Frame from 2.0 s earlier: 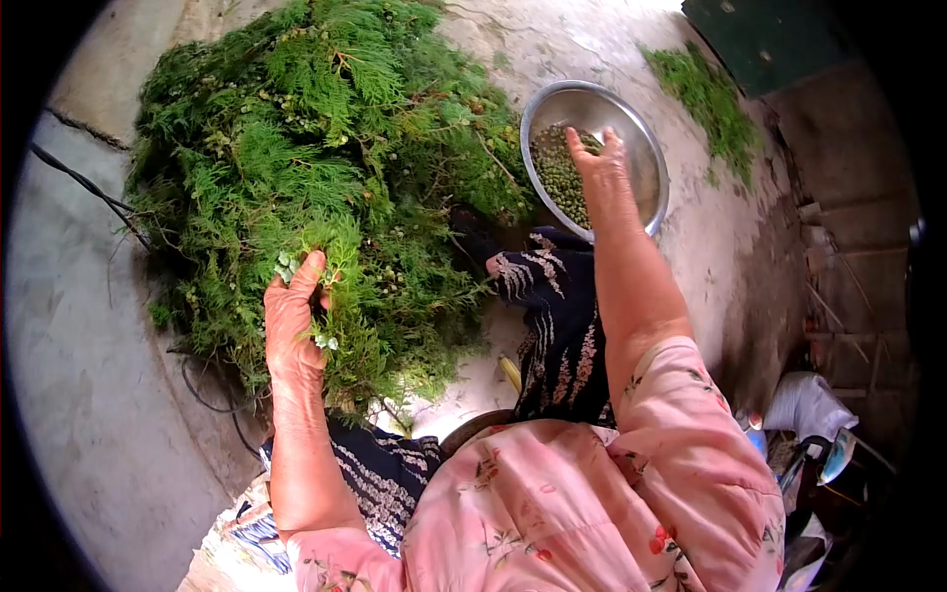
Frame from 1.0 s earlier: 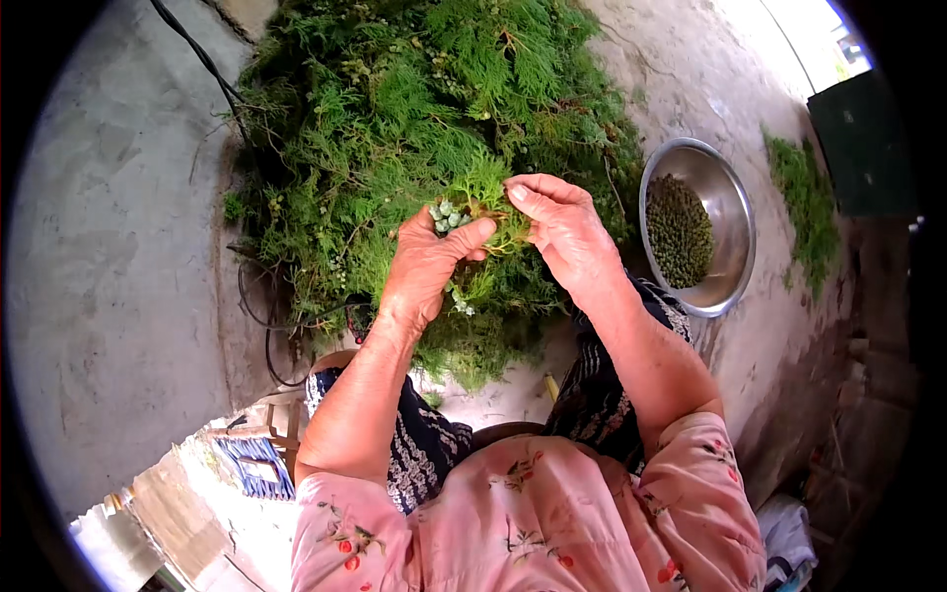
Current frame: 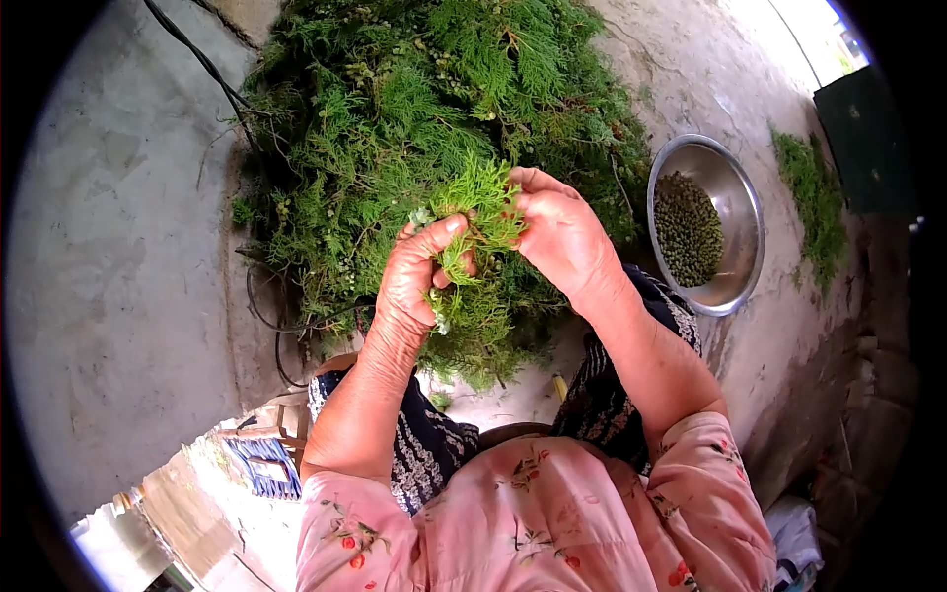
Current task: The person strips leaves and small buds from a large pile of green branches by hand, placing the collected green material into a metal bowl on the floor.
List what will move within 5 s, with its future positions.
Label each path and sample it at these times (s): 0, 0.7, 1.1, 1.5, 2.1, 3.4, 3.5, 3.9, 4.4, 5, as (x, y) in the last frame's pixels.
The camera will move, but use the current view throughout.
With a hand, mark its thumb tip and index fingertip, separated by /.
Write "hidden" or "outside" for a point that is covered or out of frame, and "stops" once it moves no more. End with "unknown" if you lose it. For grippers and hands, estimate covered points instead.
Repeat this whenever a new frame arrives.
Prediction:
leafy cypress branch: (473, 259) (532, 307) (459, 355) (408, 342) (409, 343) (434, 314) (439, 317) (454, 372) (464, 380) (465, 381)
left hand: (454, 214)/(462, 223) (466, 263)/(509, 260) (448, 367)/(433, 334) (375, 331)/(357, 311) (375, 322)/(358, 304) (413, 326)/(401, 329) (414, 326)/(404, 330) (430, 332)/(432, 330) (445, 322)/(448, 321) (455, 317)/(457, 317)
right hand: (523, 194)/(505, 177) (578, 187)/(574, 174) (493, 255)/(485, 260) (454, 384)/(459, 377) (463, 397)/(459, 398) (484, 388)/(481, 389) (490, 373)/(489, 371) (451, 336)/(447, 315) (469, 294)/(464, 306) (464, 313)/(460, 308)

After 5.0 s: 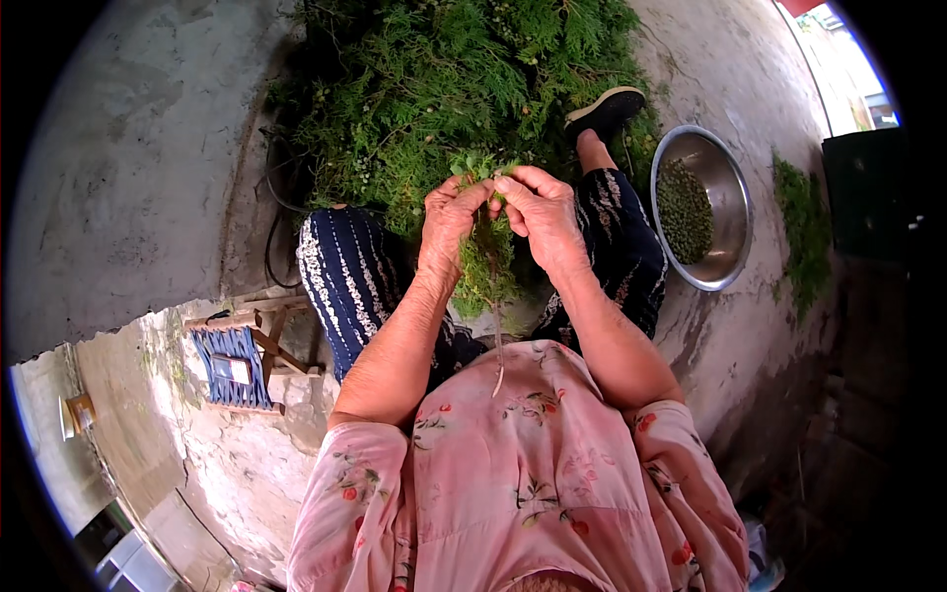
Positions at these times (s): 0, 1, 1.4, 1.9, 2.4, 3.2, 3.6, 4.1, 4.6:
left hand: (491, 184)/(492, 186) (496, 193)/(494, 198) (496, 186)/(498, 203) (500, 196)/(483, 216) (503, 206)/(495, 219) (498, 205)/(490, 214) (496, 203)/(494, 211) (500, 198)/(497, 205) (504, 195)/(491, 214)
right hand: (500, 181)/(494, 180) (523, 173)/(518, 176) (511, 179)/(505, 171) (533, 173)/(528, 178) (501, 195)/(493, 180) (504, 195)/(495, 177) (506, 185)/(502, 183) (512, 177)/(509, 175) (517, 194)/(506, 182)

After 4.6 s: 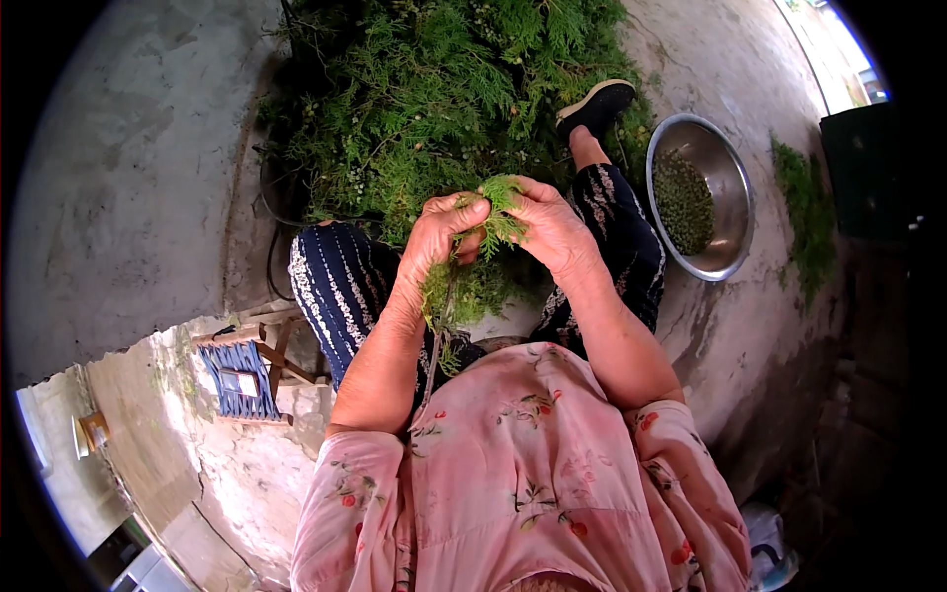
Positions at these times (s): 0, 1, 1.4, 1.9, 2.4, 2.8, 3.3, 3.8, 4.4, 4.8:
leafy cypress branch: (463, 269) (448, 241) (428, 247) (446, 166) (456, 163) (452, 175) (442, 191) (459, 214) (463, 284) (468, 227)
left hand: (488, 199)/(477, 220) (441, 179)/(440, 206) (386, 160)/(406, 198) (372, 174)/(362, 158) (371, 180)/(372, 171) (436, 177)/(427, 158) (440, 168)/(434, 161) (438, 173)/(434, 181) (448, 179)/(448, 177) (455, 181)/(456, 188)
right hand: (504, 197)/(492, 186) (754, 198)/(743, 195) (552, 238)/(524, 279) (479, 265)/(477, 281) (487, 262)/(484, 270) (481, 274)/(480, 283) (492, 283)/(488, 292) (521, 202)/(515, 211) (395, 167)/(391, 146) (461, 166)/(461, 136)

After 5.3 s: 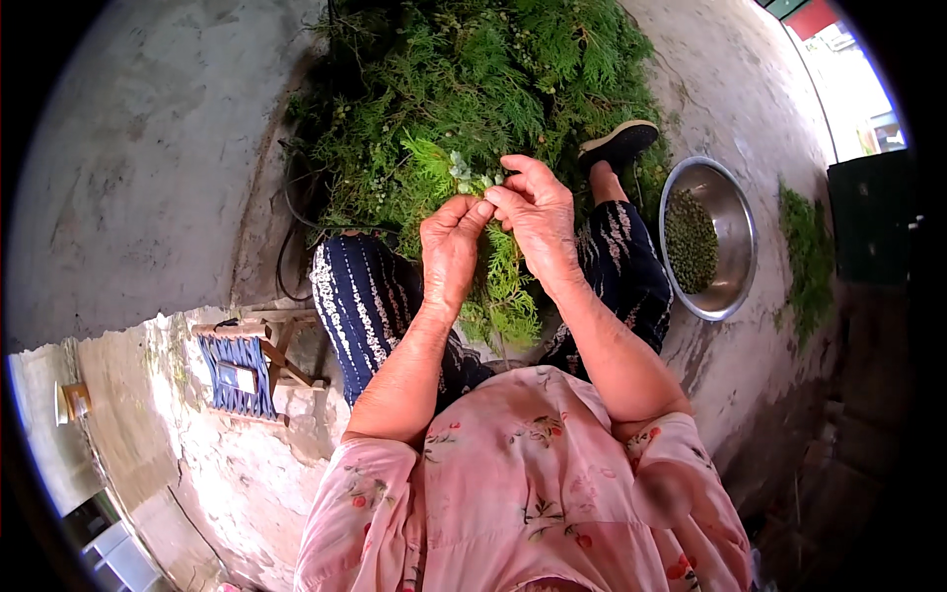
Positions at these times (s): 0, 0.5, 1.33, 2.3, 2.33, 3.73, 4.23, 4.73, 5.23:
leafy cypress branch: (496, 255) (497, 256) (501, 263) (495, 257) (496, 257) (517, 261) (524, 247) (511, 183) (494, 213)
left hand: (490, 207)/(492, 214) (485, 209)/(488, 217) (490, 211)/(493, 219) (483, 205)/(485, 210) (484, 206)/(486, 212) (506, 205)/(504, 218) (516, 200)/(502, 210) (498, 129)/(485, 102) (510, 147)/(511, 148)
right hand: (493, 187)/(502, 161) (498, 184)/(489, 177) (494, 193)/(484, 180) (520, 161)/(515, 171) (529, 156)/(522, 163) (539, 160)/(528, 155) (512, 149)/(508, 151) (527, 96)/(518, 100) (530, 103)/(522, 117)

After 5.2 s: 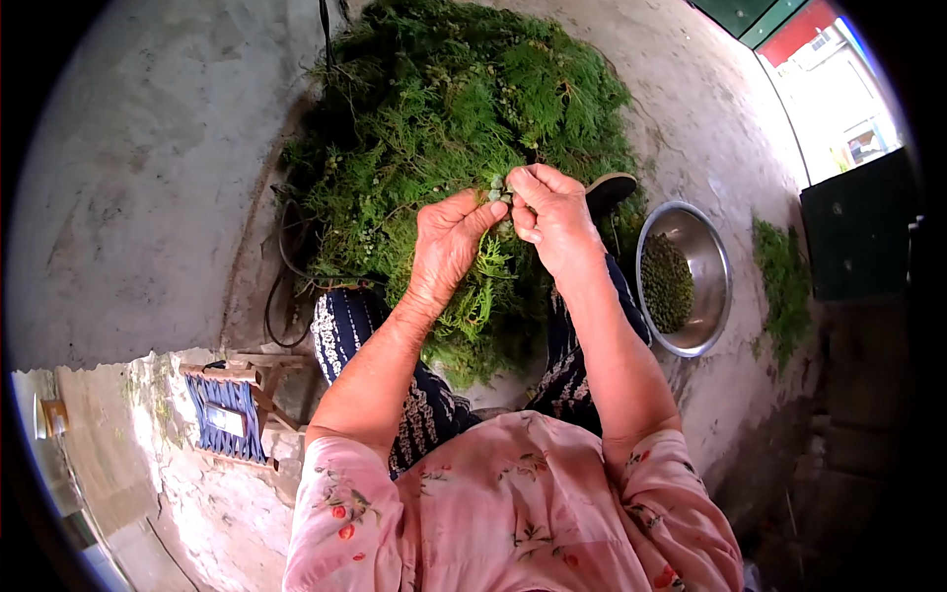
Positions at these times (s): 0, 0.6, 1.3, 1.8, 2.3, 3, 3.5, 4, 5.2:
leafy cypress branch: (485, 274) (511, 314) (539, 342) (538, 326) (550, 324) (545, 315) (523, 285) (500, 281) (533, 306)
left hand: (501, 212)/(501, 211) (536, 265)/(533, 265) (565, 308)/(564, 304) (548, 280)/(551, 274) (555, 280)/(558, 272) (552, 276)/(554, 255) (530, 255)/(526, 235) (486, 222)/(488, 209) (353, 201)/(357, 184)
right hand: (521, 170)/(513, 183) (542, 247)/(537, 233) (581, 272)/(578, 282) (612, 276)/(599, 274) (584, 266)/(582, 264) (567, 277)/(558, 279) (670, 266)/(659, 263) (714, 274)/(711, 269) (640, 382)/(633, 381)

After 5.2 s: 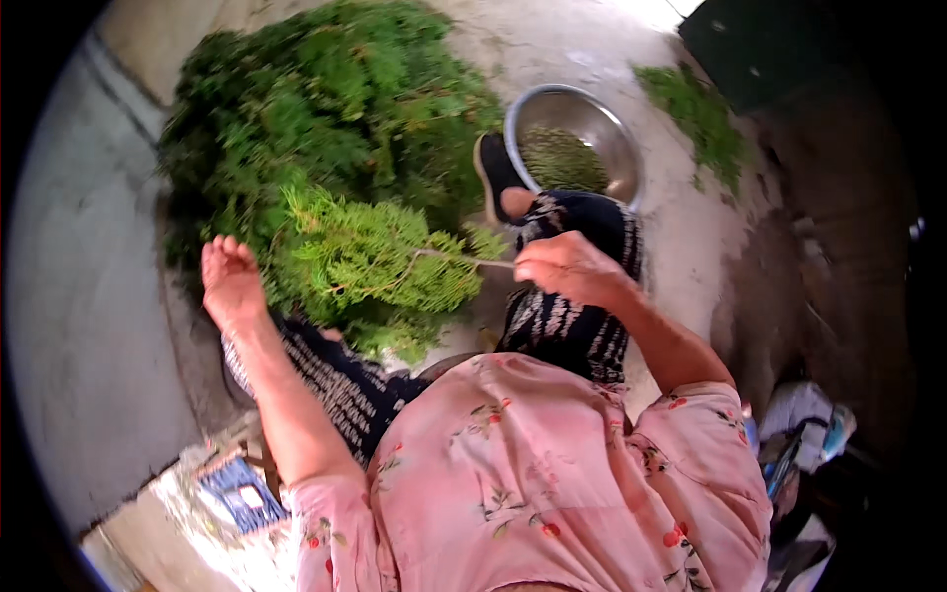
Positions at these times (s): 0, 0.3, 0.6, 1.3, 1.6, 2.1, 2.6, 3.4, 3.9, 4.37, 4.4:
leafy cypress branch: (377, 255) (510, 126) (759, 112) hidden hidden hidden hidden hidden hidden hidden hidden
small cypress sprig with buds: hidden hidden hidden hidden hidden (422, 346) (423, 208) (372, 167) (360, 168) (355, 180) (355, 180)
left hand: (212, 257)/(210, 242) (227, 245)/(230, 232) (224, 234)/(229, 229) (220, 197)/(226, 187) (213, 209)/(220, 198) (227, 206)/(231, 198) (237, 195)/(239, 188) (350, 178)/(350, 161) (359, 172)/(361, 169) (352, 176)/(352, 178) (352, 176)/(353, 179)
right hand: (527, 268)/(524, 271) (630, 177)/(625, 190) (701, 121)/(692, 124) (453, 306)/(453, 311) (420, 371)/(418, 371) (437, 335)/(433, 335) (447, 216)/(444, 215) (383, 118)/(367, 132) (372, 121)/(369, 118) (359, 169)/(355, 149) (357, 167)/(354, 149)

